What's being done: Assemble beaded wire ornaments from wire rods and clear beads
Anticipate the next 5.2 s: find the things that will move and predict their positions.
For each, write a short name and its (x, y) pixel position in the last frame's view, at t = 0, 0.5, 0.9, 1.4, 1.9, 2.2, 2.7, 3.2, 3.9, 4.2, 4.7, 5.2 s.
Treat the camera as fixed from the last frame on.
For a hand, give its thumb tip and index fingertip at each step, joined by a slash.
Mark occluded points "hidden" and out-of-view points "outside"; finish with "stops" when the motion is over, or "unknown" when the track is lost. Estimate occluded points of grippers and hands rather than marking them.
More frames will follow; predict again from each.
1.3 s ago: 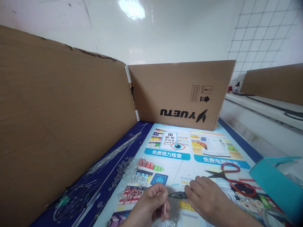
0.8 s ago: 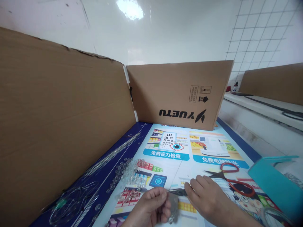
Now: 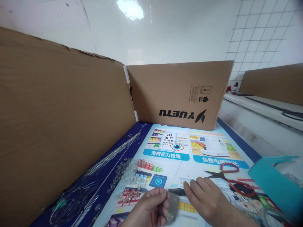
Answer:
left hand: (168, 190)/(169, 197) (167, 189)/(168, 197) (168, 189)/(163, 194) (169, 191)/(165, 196) (168, 191)/(166, 195) (170, 193)/(167, 196) (168, 192)/(167, 197) (168, 191)/(167, 197) (168, 191)/(166, 195) stops
right hand: (192, 194)/(184, 186) (192, 192)/(184, 186) (193, 192)/(185, 184) (192, 193)/(185, 185) (191, 192)/(184, 185) (192, 194)/(184, 187) (188, 198)/(184, 191) (188, 198)/(186, 193) (192, 193)/(185, 187) stops

